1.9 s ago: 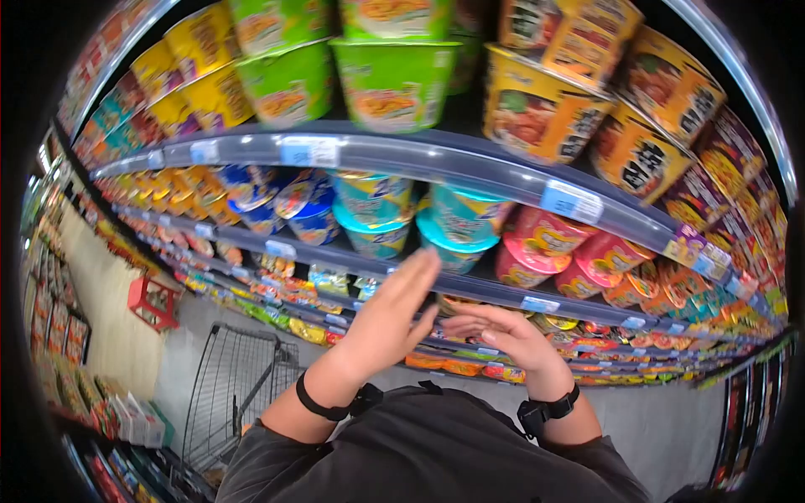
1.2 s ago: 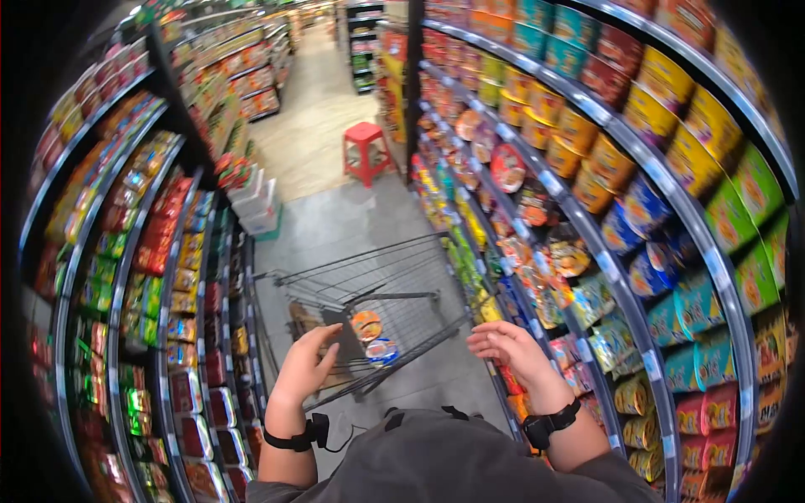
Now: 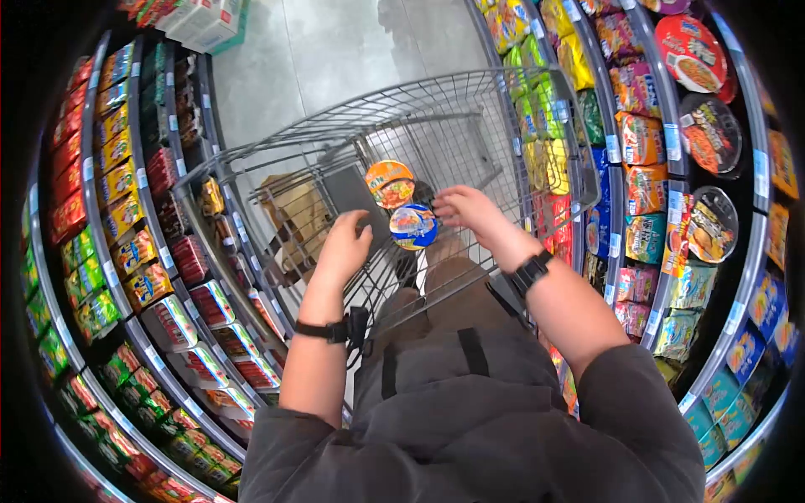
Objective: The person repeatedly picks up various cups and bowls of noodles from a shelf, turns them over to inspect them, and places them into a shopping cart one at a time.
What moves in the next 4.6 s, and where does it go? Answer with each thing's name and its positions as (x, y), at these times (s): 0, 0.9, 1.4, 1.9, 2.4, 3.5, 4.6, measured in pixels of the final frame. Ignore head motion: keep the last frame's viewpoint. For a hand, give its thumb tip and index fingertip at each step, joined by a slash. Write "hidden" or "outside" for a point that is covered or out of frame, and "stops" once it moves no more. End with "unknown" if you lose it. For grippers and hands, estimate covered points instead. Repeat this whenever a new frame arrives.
orange noodle cup: (390, 184) (409, 174) (452, 259) (533, 423) (709, 429) (631, 498) (643, 496)
left hand: (370, 233)/(369, 217) (395, 172)/(391, 161) (422, 280)/(410, 213) (522, 423)/(529, 361) (688, 434)/(722, 404) (626, 490)/(645, 495) (641, 489)/(656, 489)
right hand: (445, 196)/(437, 194) (426, 176)/(433, 177) (490, 241)/(474, 247) (581, 435)/(549, 407) (683, 460)/(703, 423) outside/(622, 497) (622, 502)/(637, 495)

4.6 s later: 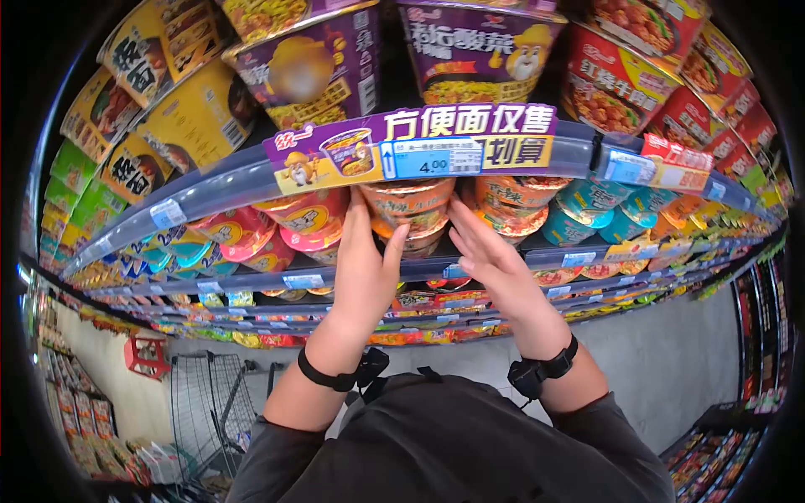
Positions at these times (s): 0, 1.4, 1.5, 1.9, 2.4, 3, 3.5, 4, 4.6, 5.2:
blue noodle cup: (247, 442) (247, 442) (247, 442) (247, 442) (247, 442) (245, 440) (201, 439) (164, 477) (159, 442) (165, 351)
left hand: (396, 226)/(359, 181) outside outside outside (232, 458)/(236, 457) (241, 442)/(248, 442) (203, 447)/(202, 444) (173, 488)/(159, 472) (160, 457)/(148, 427) (174, 382)/(150, 346)
right hand: (462, 267)/(458, 204) (199, 472)/(199, 471) (197, 478)/(197, 478) (188, 459)/(192, 460) (212, 434)/(217, 436) (246, 437)/(253, 437) (203, 436)/(207, 436) (157, 458)/(160, 465) (168, 438)/(168, 430) (183, 383)/(184, 348)

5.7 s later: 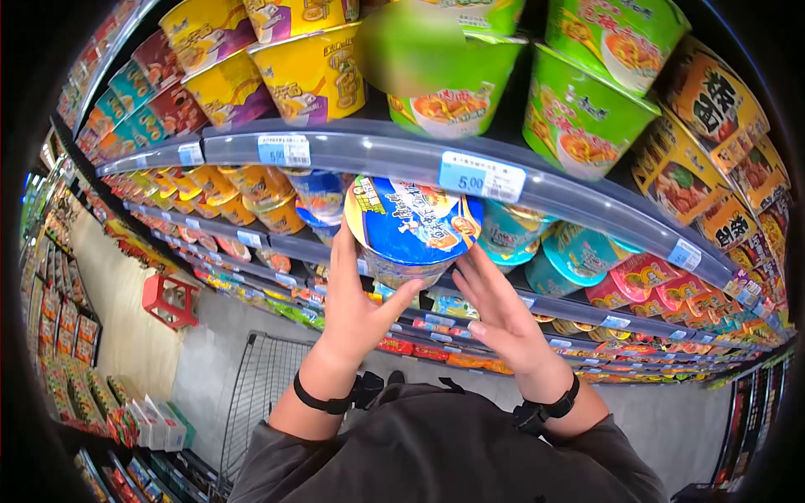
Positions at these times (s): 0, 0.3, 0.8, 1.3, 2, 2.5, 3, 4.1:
blue noodle cup: (410, 229) (401, 211) (412, 202) stops
wire shopping cart: (262, 396) (262, 396) (262, 396) (262, 396) outside outside outside outside
left hand: (416, 283)/(356, 210) (418, 243)/(361, 178) (411, 236)/(361, 185) (322, 396)/(311, 381) (355, 496)/(336, 489) (377, 498)/(355, 491) outside outside
right hand: (469, 327)/(471, 242) (445, 290)/(450, 220) (480, 333)/(463, 299) (504, 378)/(487, 367) (526, 483)/(509, 477) outside outside outside

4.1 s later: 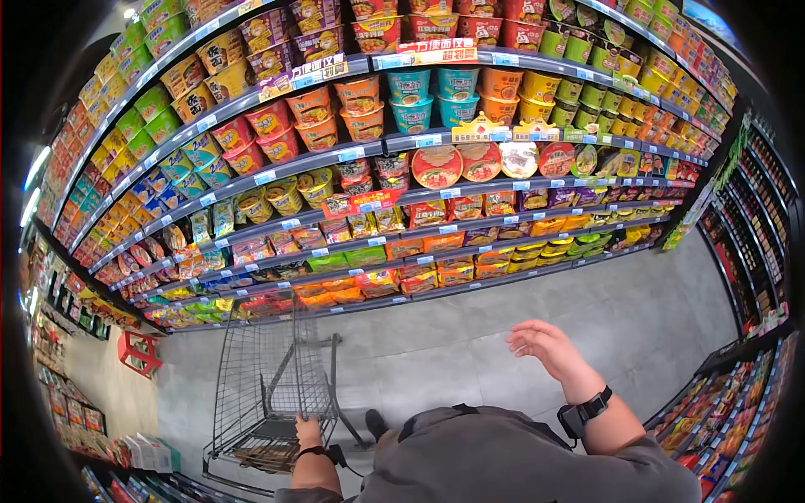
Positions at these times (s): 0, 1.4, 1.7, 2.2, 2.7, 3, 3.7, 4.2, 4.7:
wire shopping cart: (270, 384) (306, 370) (310, 373) (318, 364) (319, 370) (315, 376) (312, 376) (325, 376) (325, 376)
left hand: (314, 418)/(298, 413) (355, 394)/(356, 394) (363, 394)/(363, 395) (366, 390)/(369, 390) (371, 391)/(372, 391) (371, 394)/(373, 396) (354, 341)/(349, 342) (349, 155)/(343, 141) (348, 105)/(337, 92)
right hand: (528, 333)/(515, 330) (574, 338)/(562, 334) (561, 325)/(550, 321) (524, 286)/(511, 284) (497, 267)/(486, 269) (492, 225)/(481, 229) (503, 169)/(493, 172) (435, 129)/(419, 124) (384, 101)/(372, 86)

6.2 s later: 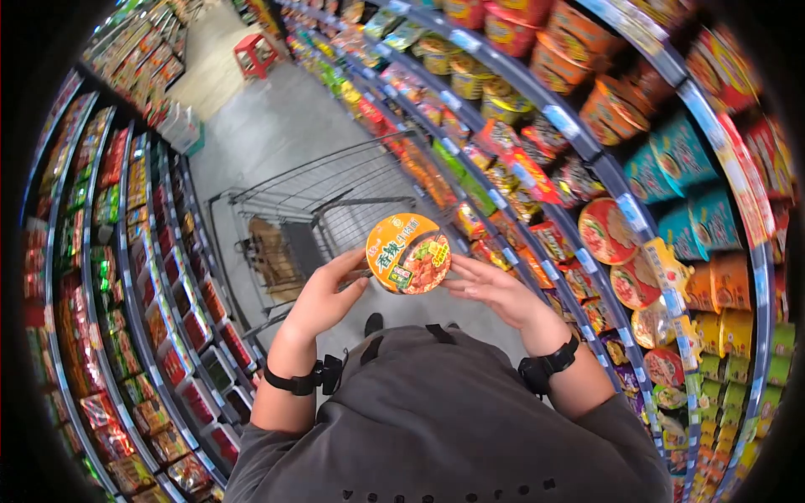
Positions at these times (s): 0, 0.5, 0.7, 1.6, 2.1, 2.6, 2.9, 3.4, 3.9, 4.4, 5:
orange noodle cup: (407, 254) (266, 257) (291, 253) (349, 262) stops
left hand: (364, 282)/(370, 248) (239, 275)/(241, 258) (268, 262)/(270, 255) (337, 263)/(342, 267) (324, 259)/(325, 260) (268, 253)/(272, 244) (274, 255)/(281, 247) (362, 234)/(373, 221) (535, 265)/(541, 253) (620, 190)/(632, 173) (670, 143)/(674, 119)

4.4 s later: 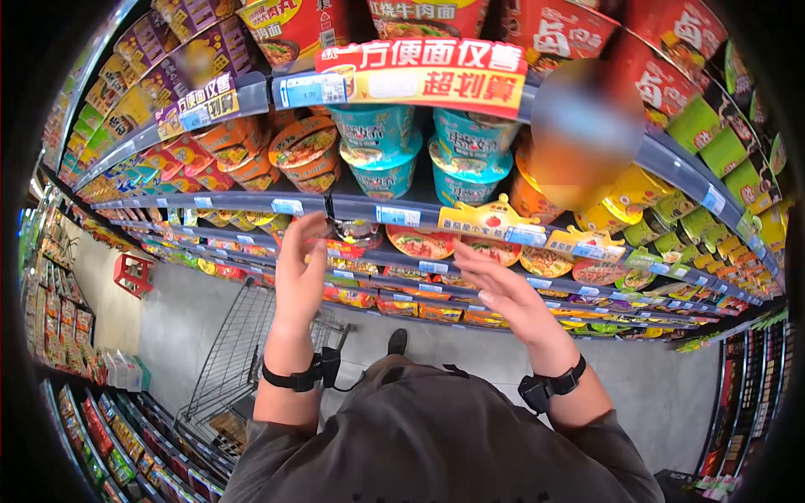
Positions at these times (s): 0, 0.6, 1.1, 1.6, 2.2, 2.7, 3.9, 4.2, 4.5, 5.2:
teal noodle cup: (374, 130) (370, 142) (359, 188) (383, 371) (254, 439) (234, 435) (279, 409) stops
left hand: (324, 245)/(323, 217) (336, 141)/(331, 108) (309, 244)/(294, 192) (346, 401)/(345, 372) (235, 453)/(232, 438) (225, 448)/(228, 441) (264, 417)/(268, 418) (236, 424)/(238, 419) (223, 440)/(224, 432) (238, 418)/(239, 408)
right hand: (482, 296)/(460, 264) (398, 184)/(385, 138) (443, 280)/(421, 215) (442, 400)/(422, 365) (264, 456)/(262, 434) (224, 434)/(230, 424) (270, 398)/(274, 399) (270, 378)/(274, 379) (284, 388)/(287, 385) (375, 431)/(371, 422)

